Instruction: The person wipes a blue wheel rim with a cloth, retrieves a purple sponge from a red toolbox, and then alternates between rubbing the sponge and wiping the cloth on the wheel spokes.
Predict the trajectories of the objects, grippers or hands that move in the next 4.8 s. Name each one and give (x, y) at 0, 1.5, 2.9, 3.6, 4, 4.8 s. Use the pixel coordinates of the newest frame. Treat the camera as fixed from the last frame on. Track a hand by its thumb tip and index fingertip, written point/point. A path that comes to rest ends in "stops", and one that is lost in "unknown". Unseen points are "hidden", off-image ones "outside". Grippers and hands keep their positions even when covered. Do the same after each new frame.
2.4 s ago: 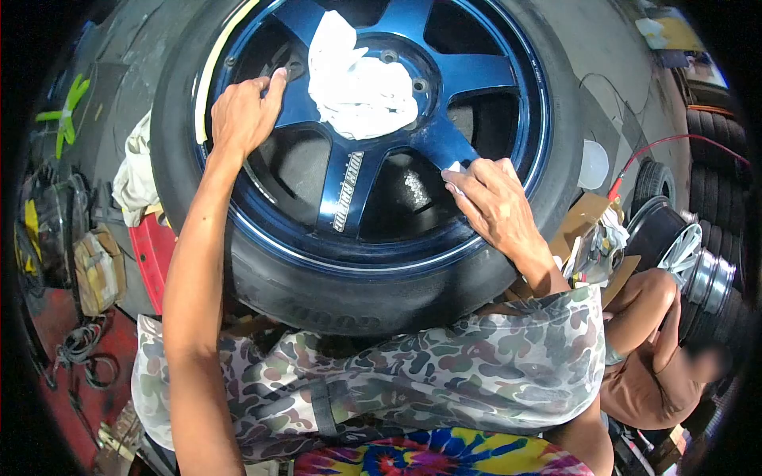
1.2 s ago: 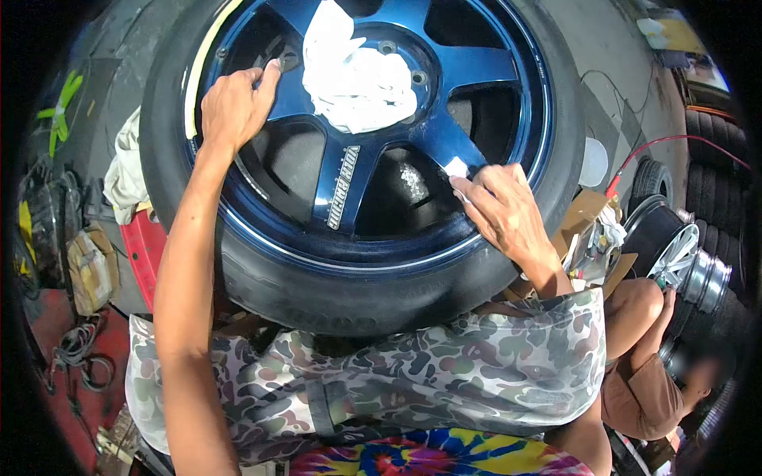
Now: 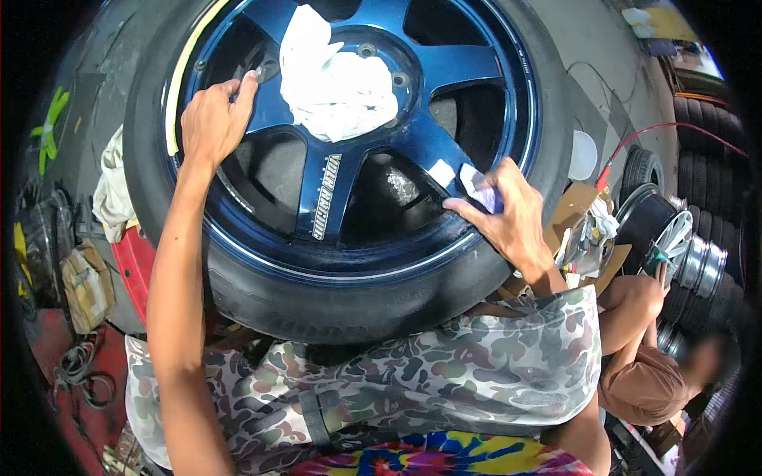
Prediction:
crumpled purple sanding sponge: (480, 188) (544, 162) (582, 170) (65, 278) (156, 305) (159, 273)
left hand: (254, 72)/(238, 84) (447, 213)/(428, 147) (506, 229)/(497, 126) (64, 300)/(66, 288) (150, 310)/(151, 318) (187, 255)/(183, 259)
right hand: (452, 203)/(485, 183) (535, 138)/(543, 155) (596, 198)/(571, 182) (417, 190)/(420, 151) (428, 205)/(428, 170) (420, 204)/(426, 166)

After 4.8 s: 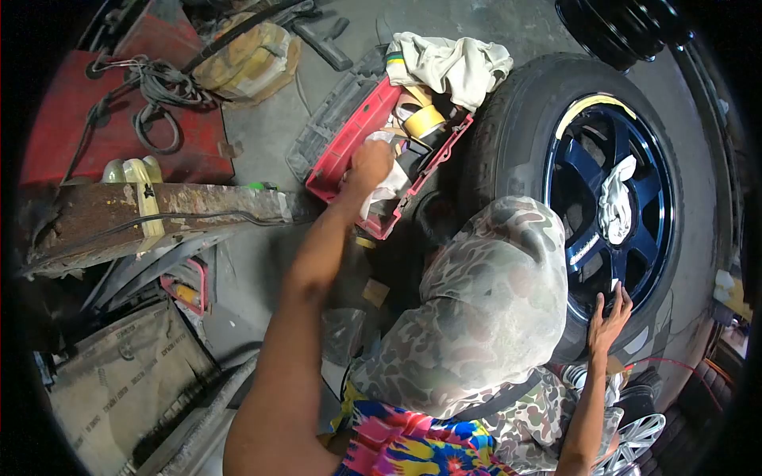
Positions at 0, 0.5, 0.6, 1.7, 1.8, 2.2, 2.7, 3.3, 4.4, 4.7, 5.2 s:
folded purple sanding sponge: hidden hidden hidden (388, 138) (401, 142) (632, 234) (700, 418) (629, 314) (608, 291) stops
left hand: (395, 157)/(383, 153) (381, 173)/(370, 163) (399, 155)/(388, 149) (372, 139)/(369, 135) (382, 137)/(380, 129) (621, 232)/(629, 224) (687, 421)/(684, 408) (598, 295)/(615, 274) (602, 162)/(579, 147) (607, 164)/(576, 152) (609, 164)/(582, 147)
right hand: (602, 293)/(620, 279) (602, 293)/(620, 279) (602, 292)/(620, 278) (605, 286)/(618, 277) (606, 275)/(615, 267) (636, 278)/(626, 245) (698, 422)/(707, 409) (626, 313)/(632, 304) (605, 301)/(616, 278) stops

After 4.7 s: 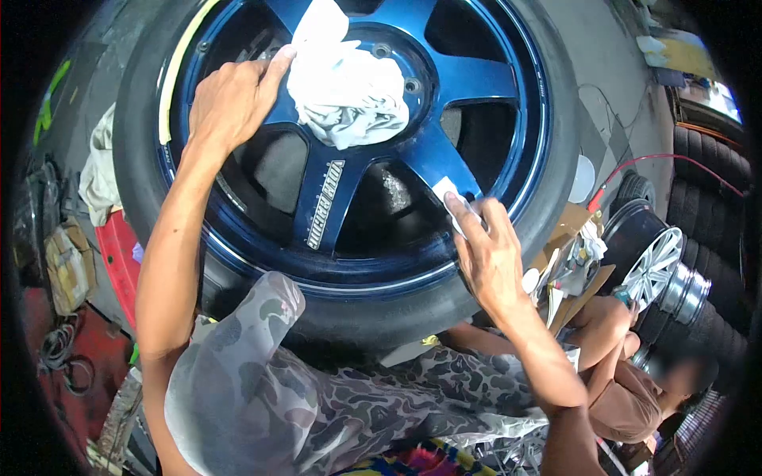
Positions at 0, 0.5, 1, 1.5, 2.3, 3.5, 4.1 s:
folded purple sanding sponge: (462, 212) (458, 217) (458, 208) (452, 200) (451, 197) (453, 201) (449, 206)
right hand: (456, 237)/(449, 195) (457, 229)/(459, 193) (460, 222)/(456, 187) (459, 216)/(455, 182) (459, 212)/(454, 179) (456, 214)/(455, 184) (449, 221)/(452, 190)

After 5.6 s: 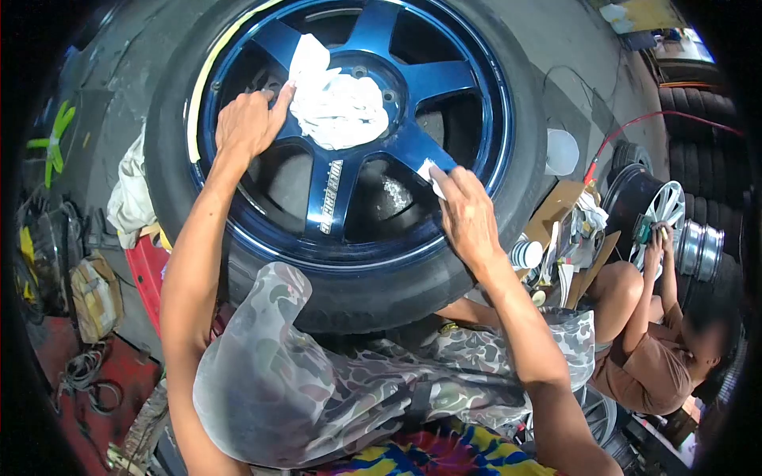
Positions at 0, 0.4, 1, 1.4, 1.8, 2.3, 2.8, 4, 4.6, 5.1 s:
folded purple sanding sponge: (436, 182) (424, 186) (467, 185) (449, 177) (448, 172) (448, 171) (450, 175) (449, 181) (481, 189) (476, 197)
right hand: (442, 201)/(437, 169) (428, 204)/(423, 186) (457, 178)/(457, 174) (433, 165)/(444, 169) (431, 168)/(445, 173) (429, 161)/(446, 168) (435, 164)/(451, 175) (439, 185)/(451, 175) (466, 187)/(471, 177) (465, 176)/(468, 183)

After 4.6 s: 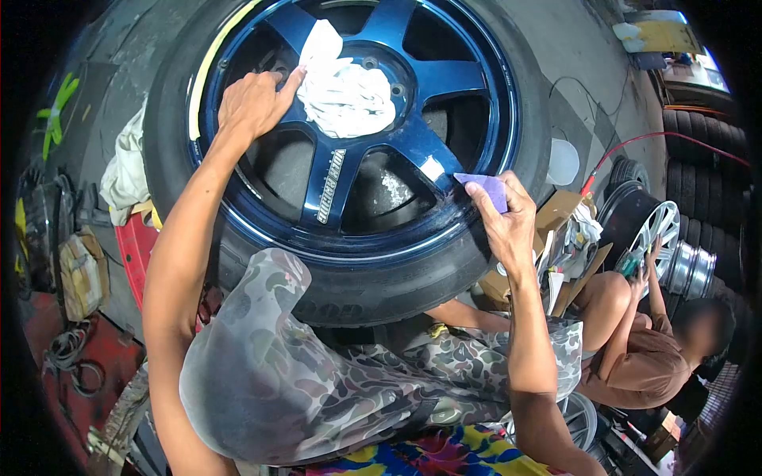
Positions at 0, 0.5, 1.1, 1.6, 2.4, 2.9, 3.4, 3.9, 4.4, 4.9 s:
folded purple sanding sponge: (485, 190) (478, 198) (441, 171) (436, 168) (432, 165) (441, 172) (441, 172) (441, 180) (435, 173) (440, 177)
right hand: (469, 188)/(475, 178) (470, 176)/(472, 184) (445, 180)/(441, 165) (444, 176)/(443, 163) (440, 174)/(442, 165) (445, 179)/(445, 168) (444, 178)/(444, 167) (439, 183)/(439, 165) (442, 188)/(439, 162) (446, 192)/(443, 168)

